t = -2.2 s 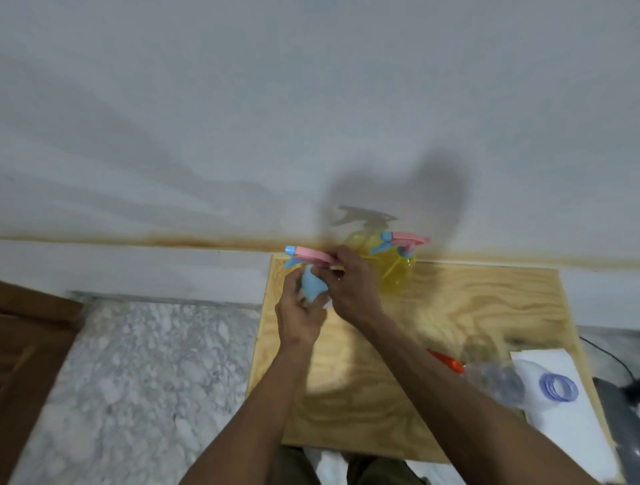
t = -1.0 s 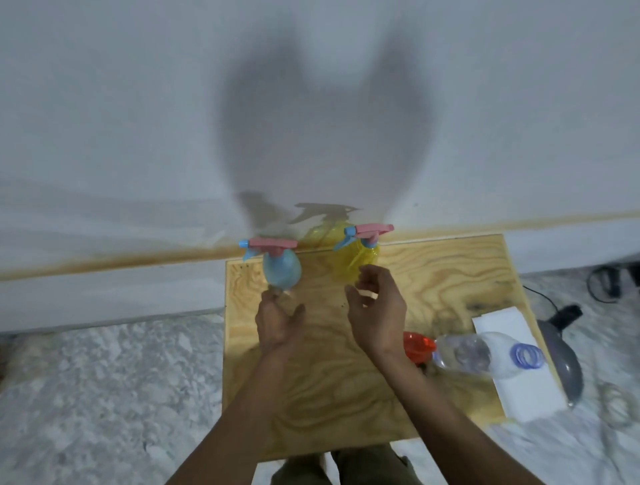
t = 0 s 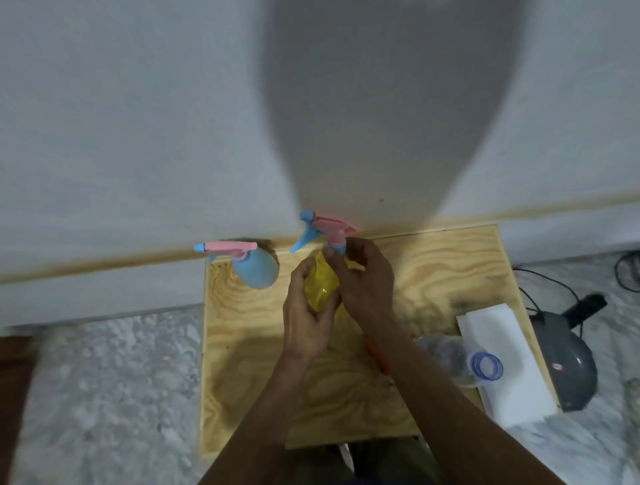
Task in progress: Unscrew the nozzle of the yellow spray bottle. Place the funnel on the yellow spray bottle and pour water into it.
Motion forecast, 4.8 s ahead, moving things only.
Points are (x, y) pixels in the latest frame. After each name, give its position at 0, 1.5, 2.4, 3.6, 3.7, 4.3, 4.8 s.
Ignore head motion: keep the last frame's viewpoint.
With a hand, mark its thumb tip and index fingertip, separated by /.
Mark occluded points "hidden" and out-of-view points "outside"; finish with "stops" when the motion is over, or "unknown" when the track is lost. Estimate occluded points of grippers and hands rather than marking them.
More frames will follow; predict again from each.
yellow spray bottle body: (321, 284) outside outside (276, 442) (280, 429) (292, 392) (293, 406)
pink and blue spray nozzle with tube: (329, 228) outside outside (351, 318) (337, 324) (330, 321) (332, 323)
left hand: (336, 290)/(312, 260) outside outside (286, 434)/(254, 401) (291, 423)/(256, 391) (306, 396)/(278, 362) (309, 409)/(280, 378)
right hand: (328, 248)/(341, 244) outside outside (356, 344)/(360, 340) (346, 345)/(347, 343) (345, 341)/(345, 337) (355, 342)/(361, 324)

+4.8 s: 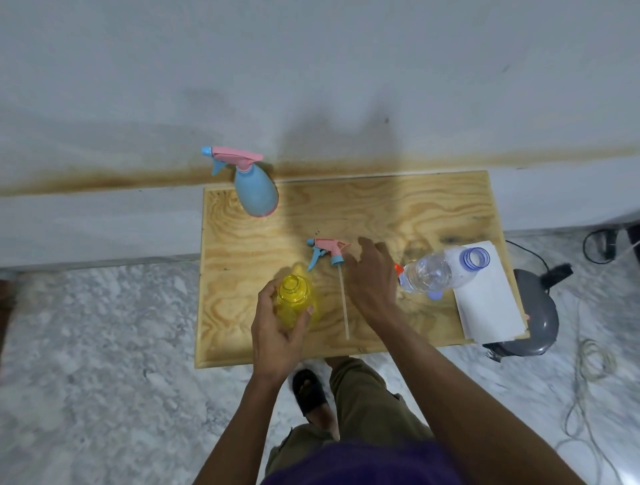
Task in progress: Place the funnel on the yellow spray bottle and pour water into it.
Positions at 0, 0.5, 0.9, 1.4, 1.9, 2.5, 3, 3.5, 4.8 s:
yellow spray bottle body: (295, 301) (299, 315) (298, 321) (291, 326) (288, 330) (306, 337) stops
red funnel: (398, 269) (376, 276) (368, 264) (301, 294) (294, 311) (294, 314) (299, 308) stops
clear plastic water bottle: (442, 270) (442, 270) (442, 270) (442, 270) (442, 270) (442, 270) (437, 268) (421, 276) (394, 306)
left hand: (308, 307)/(282, 279) (313, 327)/(288, 295) (315, 327)/(292, 298) (309, 322)/(284, 297) (309, 322)/(282, 302) (319, 342)/(255, 286) (322, 332)/(268, 280) (320, 330)/(266, 275) (321, 332)/(277, 272)
right hand: (353, 255)/(359, 242) (372, 275)/(379, 273) (372, 284)/(381, 280) (315, 322)/(323, 305) (313, 334)/(322, 304) (436, 293)/(484, 283) (418, 274)/(460, 252) (396, 284)/(458, 219) (361, 340)/(345, 270)

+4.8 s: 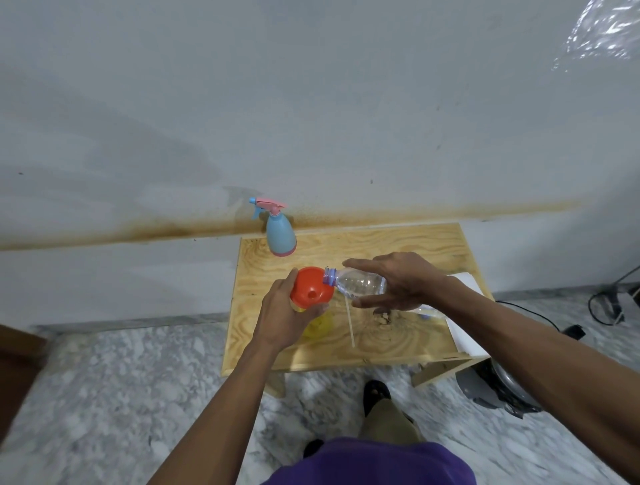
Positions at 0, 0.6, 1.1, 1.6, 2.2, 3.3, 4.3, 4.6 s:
clear plastic water bottle: (380, 288) (378, 288) (378, 287) (377, 287) (377, 285) (423, 269) stops
right hand: (355, 301)/(343, 258) (351, 303)/(340, 259) (351, 301)/(340, 255) (351, 302)/(338, 257) (349, 300)/(339, 256) (411, 258)/(439, 246) (414, 265)/(443, 248) (413, 268)/(445, 245)

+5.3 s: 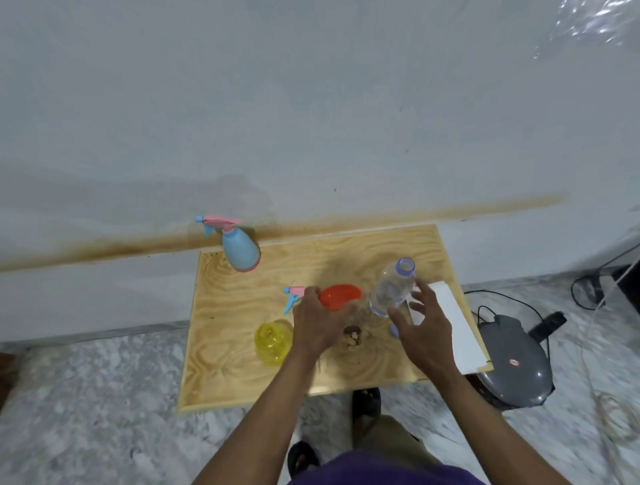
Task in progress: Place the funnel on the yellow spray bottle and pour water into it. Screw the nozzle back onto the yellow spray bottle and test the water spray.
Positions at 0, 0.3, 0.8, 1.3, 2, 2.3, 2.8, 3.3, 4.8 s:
yellow spray bottle body: (274, 342) (274, 342) (274, 342) (274, 342) (274, 344) (250, 333) (285, 310) (291, 369) (212, 419)
pink and blue spray nozzle with tube: (296, 293) (296, 293) (296, 293) (296, 293) (296, 286) (300, 228) (380, 4) (388, 99) (195, 319)
red funnel: (340, 296) (345, 298) (352, 307) stops
left hand: (357, 300)/(327, 293) (362, 295)/(343, 302) (353, 298)/(335, 288) (261, 372)/(251, 363) (283, 345)/(259, 321) (259, 334)/(230, 311) (298, 325)/(247, 285) (308, 400)/(251, 360) (174, 461)/(154, 395)
right hand: (389, 308)/(416, 278) (395, 315)/(417, 280) (398, 335)/(404, 320) (307, 303)/(307, 292) (297, 293)/(312, 294) (295, 245)/(305, 246) (358, 101)/(371, 84) (375, 211)/(389, 181) (178, 390)/(172, 362)

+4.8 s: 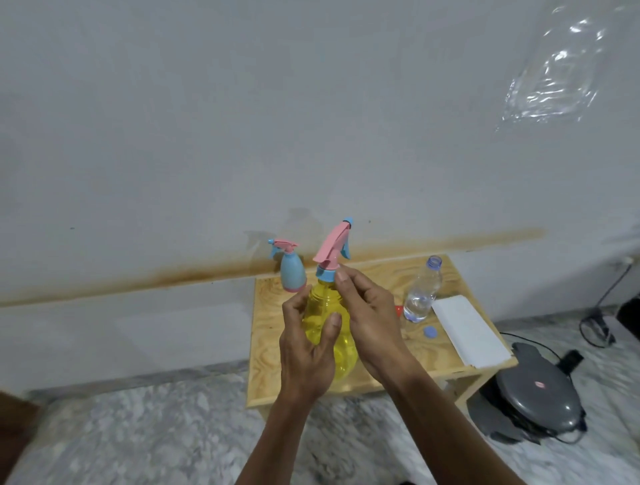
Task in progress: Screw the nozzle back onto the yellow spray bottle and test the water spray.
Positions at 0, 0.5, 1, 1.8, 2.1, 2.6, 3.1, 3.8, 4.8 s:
yellow spray bottle body: (330, 330) (328, 328) (341, 332) (355, 364) (361, 377) (363, 419) (361, 441) (372, 459) (373, 459)
pink and blue spray nozzle with tube: (334, 246) (339, 247) (334, 256) (359, 276) (366, 286) (361, 328) (358, 353) (360, 364) (357, 363)
left hand: (336, 313)/(313, 287) (318, 303)/(308, 282) (330, 306)/(325, 289) (347, 336)/(343, 315) (350, 345)/(350, 332) (350, 389)/(352, 378) (353, 421)/(344, 399) (359, 430)/(351, 412) (357, 427)/(353, 414)
right hand: (335, 274)/(326, 266) (328, 273)/(322, 259) (337, 272)/(335, 259) (344, 278)/(337, 274) (351, 283)/(352, 303) (353, 322)/(350, 344) (349, 340)/(349, 370) (352, 355)/(355, 382) (348, 355)/(348, 381)

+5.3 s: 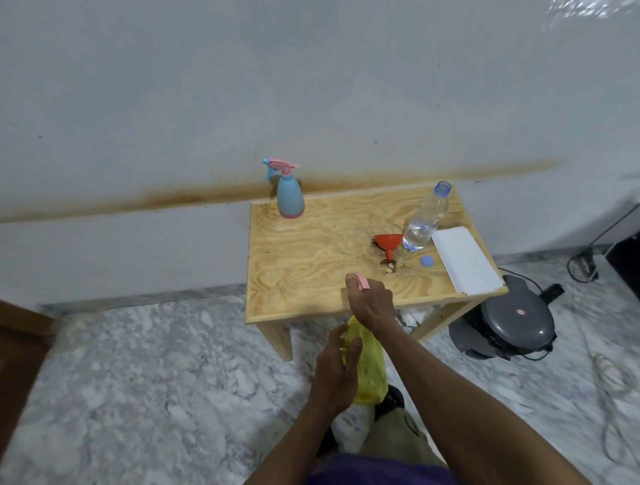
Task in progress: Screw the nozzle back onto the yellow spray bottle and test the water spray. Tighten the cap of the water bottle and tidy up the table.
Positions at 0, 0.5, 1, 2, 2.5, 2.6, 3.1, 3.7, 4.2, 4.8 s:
yellow spray bottle body: (367, 363) (354, 301) (342, 234) (332, 193) (334, 195) stops
pink and blue spray nozzle with tube: (362, 281) (352, 229) (338, 177) (335, 150) (337, 154) stops
small blue bottle cap: (427, 261) (427, 261) (427, 261) (427, 261) (427, 261) (427, 261) (427, 261) (425, 260) (472, 180) (451, 191)
left hand: (356, 338)/(354, 326) (357, 287)/(342, 269) (354, 222)/(331, 208) (340, 182)/(335, 171) (346, 185)/(331, 176) (346, 189)/(330, 182) (388, 223)/(373, 211) (445, 206)/(431, 190) (459, 201)/(439, 190) (460, 200)/(436, 190)
right hand: (352, 274)/(350, 297) (340, 224)/(339, 242) (337, 192)/(344, 187) (337, 165)/(341, 155) (356, 175)/(360, 156) (364, 179)/(368, 161) (432, 245)/(430, 242) (428, 261)/(428, 262) (472, 181)/(474, 174) (451, 194)/(448, 180)

